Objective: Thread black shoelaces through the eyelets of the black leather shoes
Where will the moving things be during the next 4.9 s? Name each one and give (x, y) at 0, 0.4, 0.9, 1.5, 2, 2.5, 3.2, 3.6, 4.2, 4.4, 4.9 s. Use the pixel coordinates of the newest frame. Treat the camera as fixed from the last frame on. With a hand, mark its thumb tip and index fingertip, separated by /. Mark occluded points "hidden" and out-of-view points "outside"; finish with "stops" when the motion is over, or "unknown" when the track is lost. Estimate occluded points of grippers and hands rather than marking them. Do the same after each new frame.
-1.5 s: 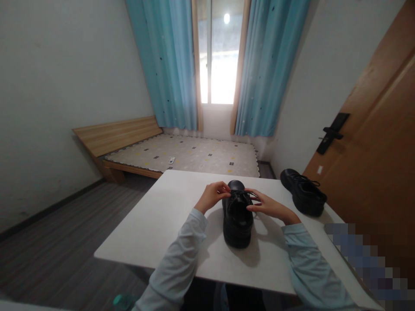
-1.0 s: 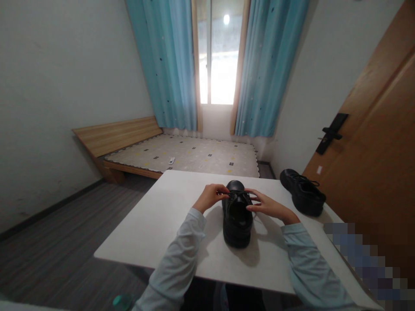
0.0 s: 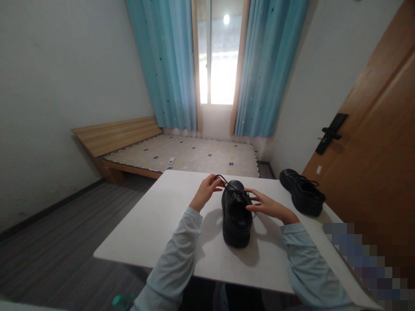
black shoelace: (226, 182) (226, 182) (225, 181) (222, 209) (235, 193) (239, 193) (240, 191) (240, 191) (241, 191) stops
left hand: (222, 178)/(222, 182) (221, 177)/(219, 181) (215, 175)/(214, 179) (228, 186)/(218, 203) (229, 191)/(232, 193) (229, 194)/(233, 190) stops
right hand: (246, 208)/(242, 191) (246, 208)/(241, 190) (246, 208)/(241, 190) (246, 209)/(246, 194) (246, 207)/(247, 197) (247, 193)/(248, 196) (244, 192)/(246, 195) (246, 189)/(247, 191) (250, 188)/(251, 186) (247, 193)/(246, 191) (245, 192)/(247, 192)

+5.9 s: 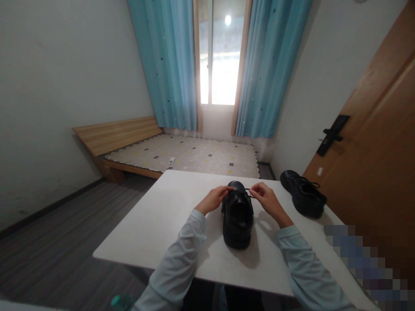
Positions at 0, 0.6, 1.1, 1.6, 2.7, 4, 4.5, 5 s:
black shoelace: (246, 190) (247, 193) (249, 193) (250, 193) (250, 194) (253, 186) (255, 184) (255, 183)
left hand: (228, 192)/(234, 190) (227, 192)/(234, 190) (227, 192)/(234, 190) (227, 193)/(234, 190) (225, 200)/(225, 201) (226, 191)/(232, 190) stops
right hand: (249, 190)/(252, 192) (248, 195)/(250, 197) (252, 196)/(253, 197) (254, 196)/(255, 196) (249, 196)/(252, 196) (262, 184)/(258, 188) (264, 182)/(264, 188) (261, 185)/(264, 189)

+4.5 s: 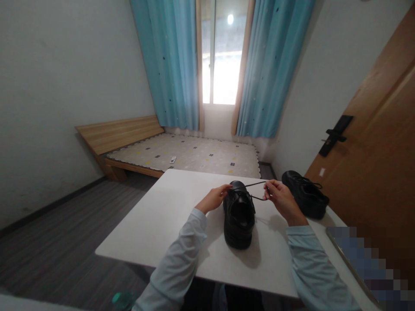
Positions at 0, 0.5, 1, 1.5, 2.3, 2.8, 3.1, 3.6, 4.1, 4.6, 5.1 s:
black shoelace: (256, 184) (257, 183) (259, 184) (254, 188) (239, 192) (238, 191) (237, 190) (236, 190) (237, 191) (237, 189) (235, 187)
left hand: (227, 194)/(234, 188) (227, 193)/(233, 190) (227, 194)/(234, 190) (229, 194)/(233, 190) (231, 194)/(231, 193) (231, 192)/(231, 193) (231, 190)/(230, 191) (230, 188)/(229, 187) (232, 191)/(230, 192) (231, 188)/(229, 189) (232, 186)/(230, 186)
right hand: (266, 182)/(266, 188) (263, 184)/(266, 189) (267, 184)/(269, 187) (257, 192)/(259, 194) (241, 204)/(240, 188) stops

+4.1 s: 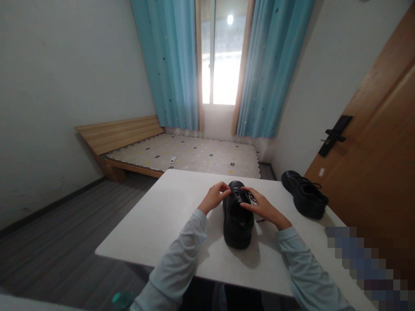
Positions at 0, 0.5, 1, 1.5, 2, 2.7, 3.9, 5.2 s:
black shoelace: (237, 191) (236, 189) (235, 187) (234, 191) (228, 184) (226, 179) (233, 176) (249, 198)
left hand: (231, 191)/(229, 192) (231, 188)/(229, 189) (231, 186)/(229, 186) (228, 194)/(229, 190) (223, 186)/(222, 182) (220, 177)/(215, 173) (224, 180)/(222, 175) (243, 201)/(241, 193)
right hand: (241, 204)/(240, 188) (241, 204)/(241, 188) (240, 204)/(240, 188) (241, 204)/(241, 186) (241, 205)/(242, 186) (242, 205)/(242, 186) (241, 203)/(242, 185) (237, 199)/(237, 197)

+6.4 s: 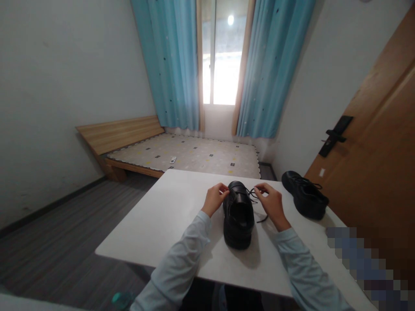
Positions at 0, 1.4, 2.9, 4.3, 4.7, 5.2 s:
black shoelace: (254, 195) (252, 198) (236, 192) (223, 188) (223, 180) (229, 182)
left hand: (229, 192)/(229, 192) (227, 190)/(228, 191) (230, 189)/(230, 189) (216, 187)/(219, 187) (215, 176)/(214, 179) (225, 185)/(223, 186)
right hand: (255, 187)/(255, 189) (240, 201)/(242, 189) (240, 200)/(244, 190) stops

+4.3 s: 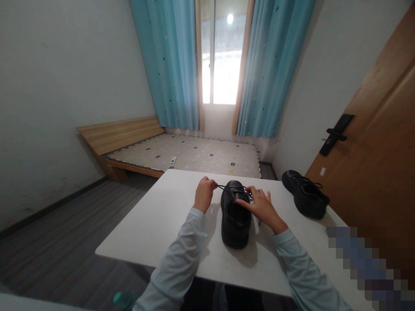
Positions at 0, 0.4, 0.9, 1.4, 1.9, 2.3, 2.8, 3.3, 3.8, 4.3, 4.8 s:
black shoelace: (222, 187) (222, 179) (228, 181) (227, 191) (222, 187) (219, 181) (215, 178) (211, 182) (204, 185) (195, 190) (190, 192)
left hand: (216, 187)/(218, 187) (215, 175)/(214, 178) (224, 184)/(222, 185) (221, 192)/(223, 193) (213, 185)/(216, 187) (210, 178)/(213, 178) (205, 172)/(207, 174) (198, 169)/(198, 172) (187, 168)/(187, 172) (177, 170)/(182, 166) (192, 160)/(197, 160)

